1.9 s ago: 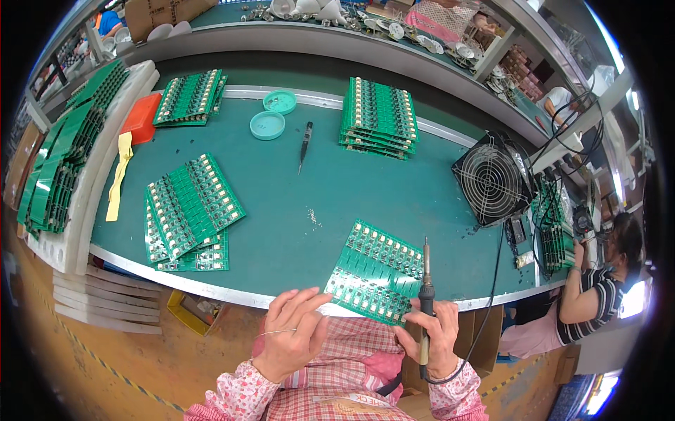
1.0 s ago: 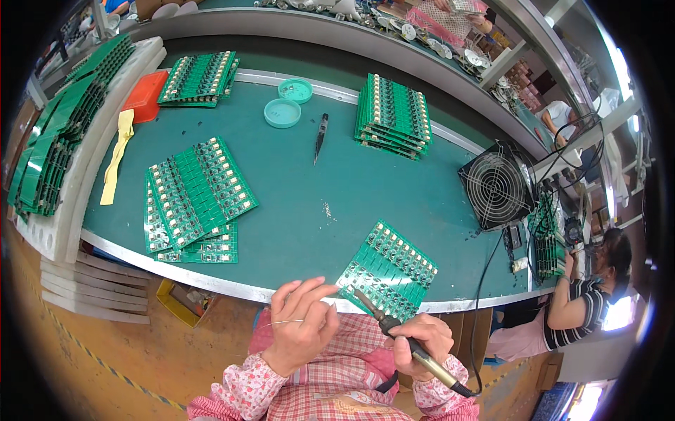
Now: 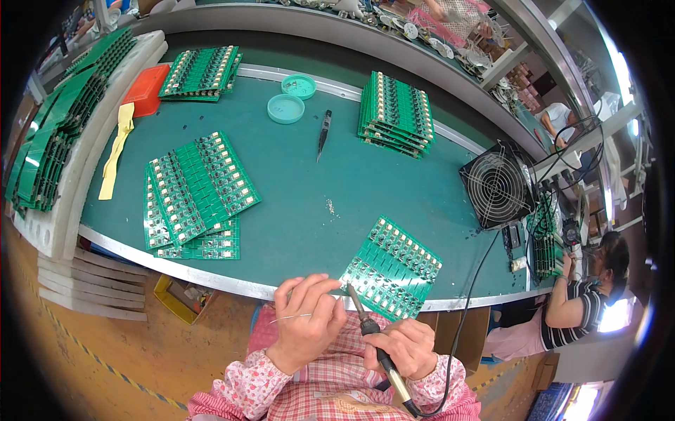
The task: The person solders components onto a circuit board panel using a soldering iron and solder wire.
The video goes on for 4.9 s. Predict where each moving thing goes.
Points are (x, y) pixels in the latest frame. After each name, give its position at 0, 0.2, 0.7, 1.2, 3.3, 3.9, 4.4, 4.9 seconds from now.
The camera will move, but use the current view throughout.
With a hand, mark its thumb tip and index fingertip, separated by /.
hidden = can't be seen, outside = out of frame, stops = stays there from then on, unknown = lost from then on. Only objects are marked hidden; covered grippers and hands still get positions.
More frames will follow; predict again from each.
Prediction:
soldering iron: (379, 347) (402, 344) (412, 332) (405, 335) (420, 279) (523, 298) (528, 272) (405, 338)
solder wire: (302, 315) (300, 314) (304, 312) (307, 313) (302, 305) (285, 307) (301, 312) (328, 340)
left hand: (334, 303)/(332, 306) (333, 303)/(330, 306) (337, 304)/(335, 306) (339, 305)/(337, 306) (333, 295)/(333, 297) (319, 299)/(317, 302) (335, 302)/(338, 300) (364, 337)/(360, 338)
right hand: (375, 339)/(371, 337) (387, 337)/(388, 333) (400, 328)/(406, 323) (392, 331)/(398, 327) (420, 263)/(413, 275) (533, 289)/(523, 286) (523, 255)/(524, 251) (396, 340)/(391, 333)

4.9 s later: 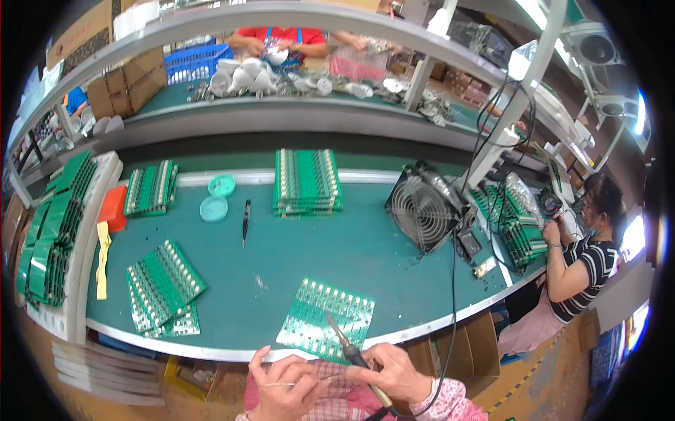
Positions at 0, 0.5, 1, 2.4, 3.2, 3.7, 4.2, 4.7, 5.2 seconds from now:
soldering iron: (364, 373) (382, 364) (363, 374) (371, 378) (351, 387) (374, 381) (380, 346) (372, 353) (393, 351)
solder wire: (287, 384) (271, 371) (273, 370) (276, 367) (279, 363) (276, 363) (278, 360) (280, 358) (278, 362)
left hand: (322, 378)/(315, 379) (299, 363)/(296, 367) (301, 362)/(296, 366) (303, 362)/(299, 364) (307, 358)/(303, 358) (304, 358)/(300, 360) (307, 357)/(303, 358) (307, 354)/(303, 357) (307, 359)/(303, 363)
right hand: (358, 376)/(346, 370) (362, 364)/(366, 357) (346, 373)/(348, 366) (356, 380)/(359, 372) (342, 385)/(342, 381) (354, 380)/(358, 375) (364, 339)/(367, 341) (350, 348)/(357, 348) (383, 343)/(384, 347)

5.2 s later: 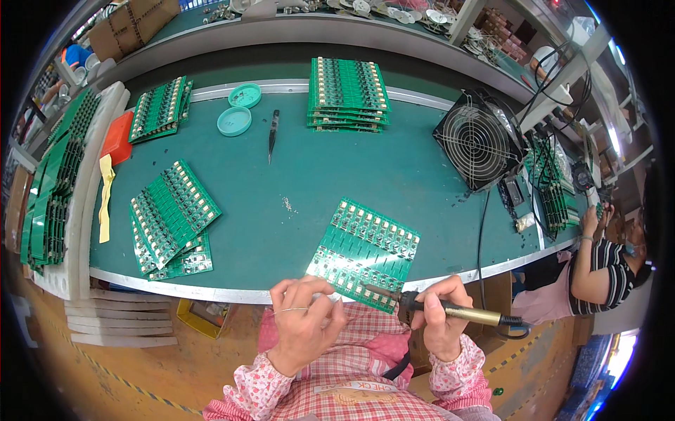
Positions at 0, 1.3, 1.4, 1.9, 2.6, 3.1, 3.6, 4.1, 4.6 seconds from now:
soldering iron: (435, 306) (392, 346) (393, 346) (422, 323) (424, 312) (434, 309) (431, 330) (421, 334) (401, 348)
solder wire: (302, 308) (312, 305) (312, 305) (310, 305) (314, 300) (308, 303) (319, 312) (321, 307) (321, 305)
left hand: (335, 305)/(330, 310) (342, 303)/(337, 305) (342, 304)/(337, 305) (340, 304)/(338, 301) (342, 301)/(341, 297) (338, 302)/(336, 303) (349, 311)/(345, 311) stops
right hand: (426, 295)/(425, 299) (382, 342)/(383, 338) (382, 341)/(384, 338) (403, 318)/(407, 314) (402, 299)/(406, 301) (410, 299)/(415, 300) (417, 322)/(422, 321) (404, 329)/(409, 324) (393, 343)/(394, 341)

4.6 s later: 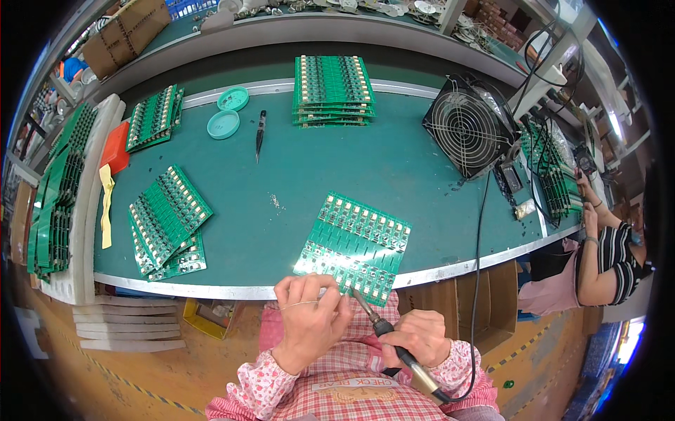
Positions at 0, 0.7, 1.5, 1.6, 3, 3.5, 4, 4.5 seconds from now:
soldering iron: (393, 342) (426, 326) (401, 336) (401, 336) (410, 340) (404, 345) (437, 321) (429, 302)
solder wire: (311, 301) (302, 322) (311, 311) (311, 311) (318, 308) (315, 310) (315, 307) (319, 301)
left hand: (340, 301)/(335, 301) (336, 316)/(330, 323) (342, 306)/(337, 310) (341, 306)/(337, 309) (347, 309)/(342, 309) (345, 310)/(339, 314) (347, 311)/(340, 314) (350, 305)/(342, 311)
right hand: (385, 338)/(386, 336) (405, 322)/(407, 318) (387, 333)/(386, 330) (386, 333)/(384, 331) (397, 337)/(396, 333) (390, 343)/(386, 339) (428, 315)/(420, 317) (420, 290)/(411, 299)

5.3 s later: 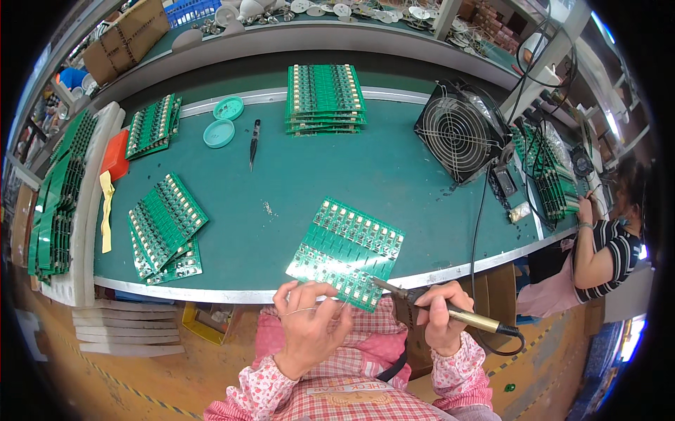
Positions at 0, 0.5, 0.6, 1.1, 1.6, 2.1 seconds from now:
soldering iron: (439, 307) (385, 290) (379, 302) (412, 317) (400, 338) (393, 339)
solder wire: (310, 308) (289, 309) (301, 325) (291, 317) (299, 316) (301, 315)
green circuit board panel: (346, 254) (328, 245) stops
left hand: (347, 311)/(335, 314) (328, 305)/(322, 304) (333, 315)/(332, 313) (324, 314)/(319, 317) (328, 313)/(324, 317) (330, 313)/(326, 315)
right hand: (427, 299)/(420, 303) (364, 294)/(371, 275) (361, 302)/(363, 287) (388, 316)/(393, 310) (384, 335)/(390, 328) (376, 334)/(381, 327)

